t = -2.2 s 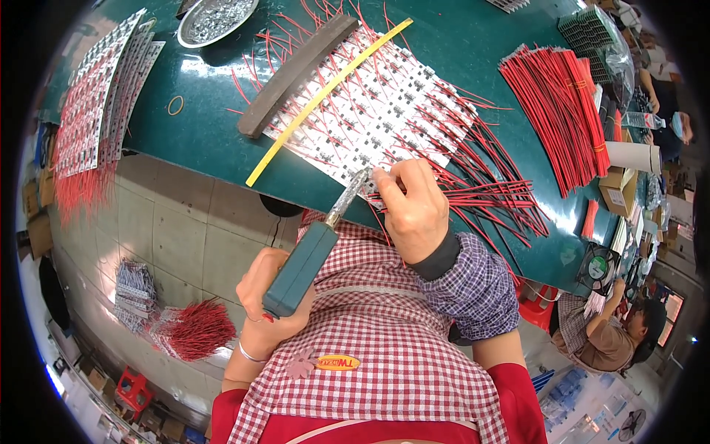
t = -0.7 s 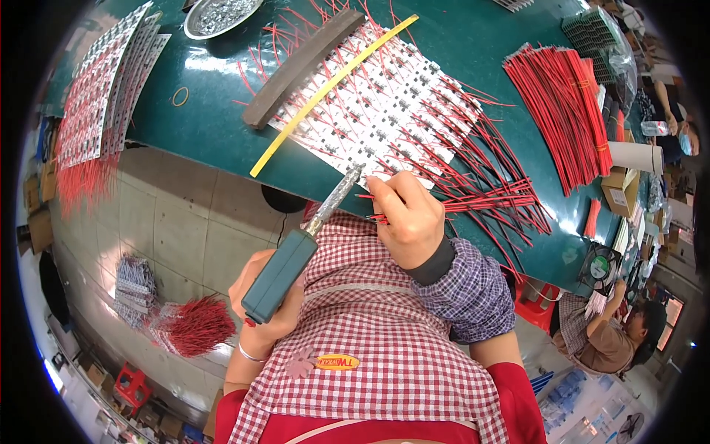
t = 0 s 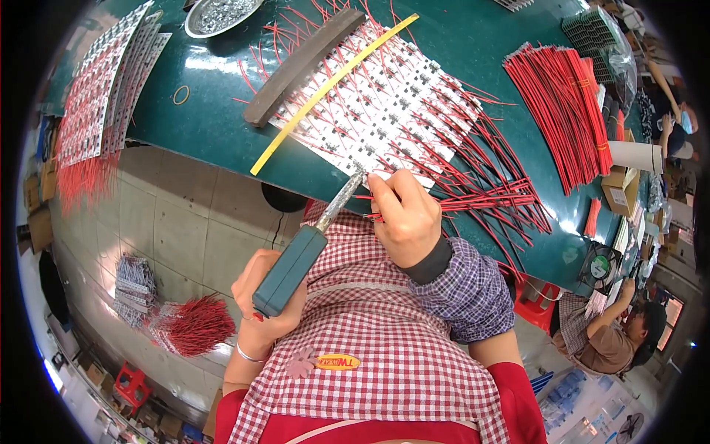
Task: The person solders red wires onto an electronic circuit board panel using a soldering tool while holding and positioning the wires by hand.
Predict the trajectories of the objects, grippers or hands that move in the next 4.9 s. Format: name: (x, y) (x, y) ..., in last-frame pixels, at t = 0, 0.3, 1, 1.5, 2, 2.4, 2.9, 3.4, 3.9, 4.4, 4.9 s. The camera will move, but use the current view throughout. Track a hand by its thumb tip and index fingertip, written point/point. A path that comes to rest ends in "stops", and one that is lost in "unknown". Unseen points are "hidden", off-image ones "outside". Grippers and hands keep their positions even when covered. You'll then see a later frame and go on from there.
teal soldering gun: (297, 260) (295, 260) (294, 262) (285, 261) (290, 258) (288, 256) (231, 246) (271, 258) (281, 253) (242, 251) (142, 123)
bunch of red wires: (457, 202) (457, 202) (458, 202) (458, 201) (457, 201) (457, 202) (457, 201) (461, 199) (460, 197) (459, 197) (469, 194)
left hand: (296, 278)/(292, 266) (294, 278)/(291, 266) (295, 279)/(291, 266) (291, 276)/(286, 263) (292, 279)/(288, 266) (295, 276)/(289, 264) (262, 269)/(240, 238) (283, 278)/(275, 261) (289, 274)/(284, 261) (267, 268)/(256, 249) (159, 134)/(169, 121)

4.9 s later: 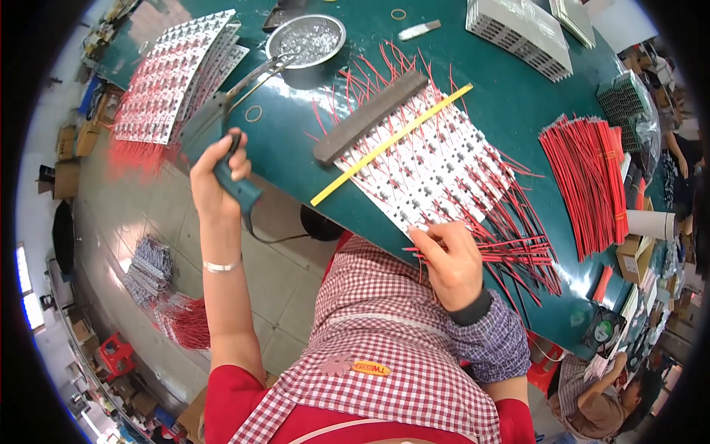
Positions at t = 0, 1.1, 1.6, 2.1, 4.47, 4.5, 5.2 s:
teal soldering gun: (212, 128) (248, 101) (271, 94) (294, 91) stops
long yellow strip: (388, 141) (388, 141) (388, 141) (397, 122) (331, 220) (334, 217) (402, 144)
bunch of red wires: (490, 251) (568, 199) hidden hidden hidden hidden hidden
left hand: (224, 142)/(235, 133) (230, 104)/(246, 112) (261, 95)/(252, 118) (333, 161)/(329, 142) (278, 284)/(280, 294) (282, 281)/(283, 289) (342, 201)/(343, 199)
right hand: (432, 248)/(419, 227) (542, 176)/(547, 156) (561, 155)/(561, 134) (516, 176)/(522, 143) (462, 185)/(460, 165) (461, 185)/(460, 165) (456, 190)/(457, 169)

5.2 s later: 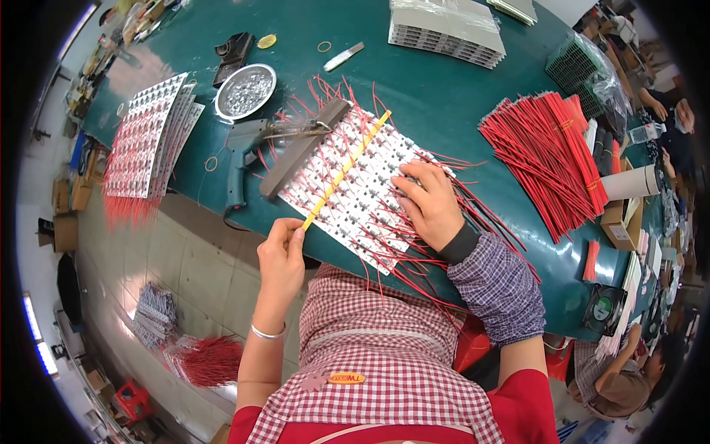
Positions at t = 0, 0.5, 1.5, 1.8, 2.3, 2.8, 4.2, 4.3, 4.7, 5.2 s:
long yellow strip: (346, 168) (352, 165) (368, 179) (372, 178) (377, 173) (379, 167) (375, 166) (377, 165) stops
left hand: (297, 228)/(299, 227) (300, 223)/(303, 222) (326, 240)/(327, 233) (320, 249)/(334, 217) (317, 254)/(335, 214) (319, 252)/(338, 217) (325, 240)/(334, 212) (324, 244)/(336, 214) (321, 255)/(338, 215) (318, 254)/(340, 215)
right hand: (403, 201)/(398, 181) (427, 141)/(412, 113) (427, 128)/(408, 126) (434, 138)/(409, 130) (434, 151)/(406, 139) (411, 190)/(380, 178) (374, 217)/(371, 211) (376, 229)/(373, 220) (384, 229)/(371, 199) (396, 214)/(386, 185)

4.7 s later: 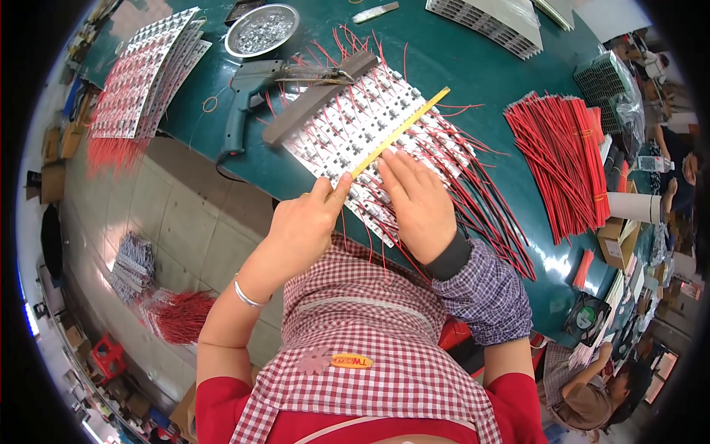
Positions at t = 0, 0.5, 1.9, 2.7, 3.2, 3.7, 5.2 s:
teal soldering gun: (254, 79) (254, 79) (254, 79) (254, 79) (254, 79) (257, 107) (139, 157)
long yellow strip: (398, 132) (399, 131) (202, 59) (199, 70) stops
left hand: (320, 217)/(346, 175) (318, 215)/(348, 175) (177, 122)/(176, 104) (237, 134)/(224, 121) (239, 146)/(230, 132) (249, 160)/(248, 147) (155, 180)/(149, 146)
right hand: (395, 198)/(387, 163) (409, 183)/(405, 151) (361, 230)/(354, 183) (361, 229)/(354, 186) (362, 228)/(353, 187) (362, 233)/(361, 201) (526, 160)/(532, 141)

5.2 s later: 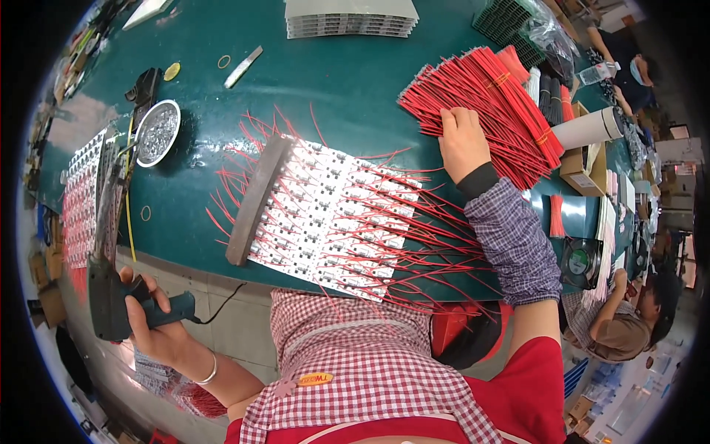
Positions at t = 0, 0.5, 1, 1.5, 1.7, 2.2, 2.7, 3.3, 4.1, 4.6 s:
teal soldering gun: (109, 291) (140, 287) (150, 279) (186, 260) (212, 247) (265, 235) (273, 231) (271, 231) (286, 219) (291, 215)
bunch of red wires: hidden (478, 114) (504, 95) (445, 163) (431, 180) stops
left hand: (128, 298)/(114, 272) (160, 296)/(143, 275) (175, 291)/(159, 265) (216, 292)/(203, 249) (250, 283)/(236, 244) (294, 271)/(274, 240) (301, 267)/(274, 237) (299, 267)/(274, 237) (299, 256)/(294, 238) (295, 253)/(291, 239)
right hand: (445, 136)/(443, 115) (449, 121)/(447, 113) (420, 109)/(423, 105) (383, 152)/(380, 146) (377, 176)/(366, 161) (380, 185)/(360, 162) (377, 184)/(362, 163) (374, 185)/(362, 165) stops

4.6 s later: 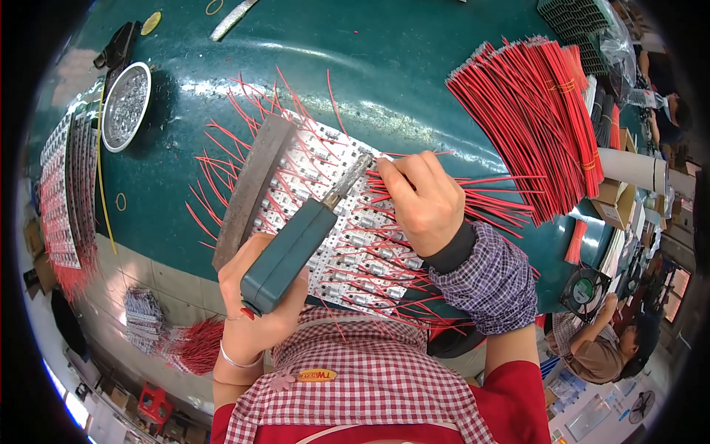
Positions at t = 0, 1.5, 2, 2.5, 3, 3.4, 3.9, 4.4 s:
teal soldering gun: (295, 245) (287, 252) (291, 252) (298, 251) (269, 261) (269, 264) (272, 264) (280, 266)
left hand: (296, 269)/(292, 255) (292, 276)/(287, 259) (292, 276)/(287, 266) (296, 280)/(289, 268) (289, 285)/(276, 256) (291, 287)/(275, 262) (291, 287)/(278, 263) (294, 290)/(286, 270)
right hand: (400, 184)/(383, 160) (400, 187)/(382, 163) (399, 186)/(382, 165) (396, 189)/(382, 165) (400, 190)/(387, 167) (409, 196)/(380, 163) (399, 202)/(385, 174) (401, 202)/(374, 173)

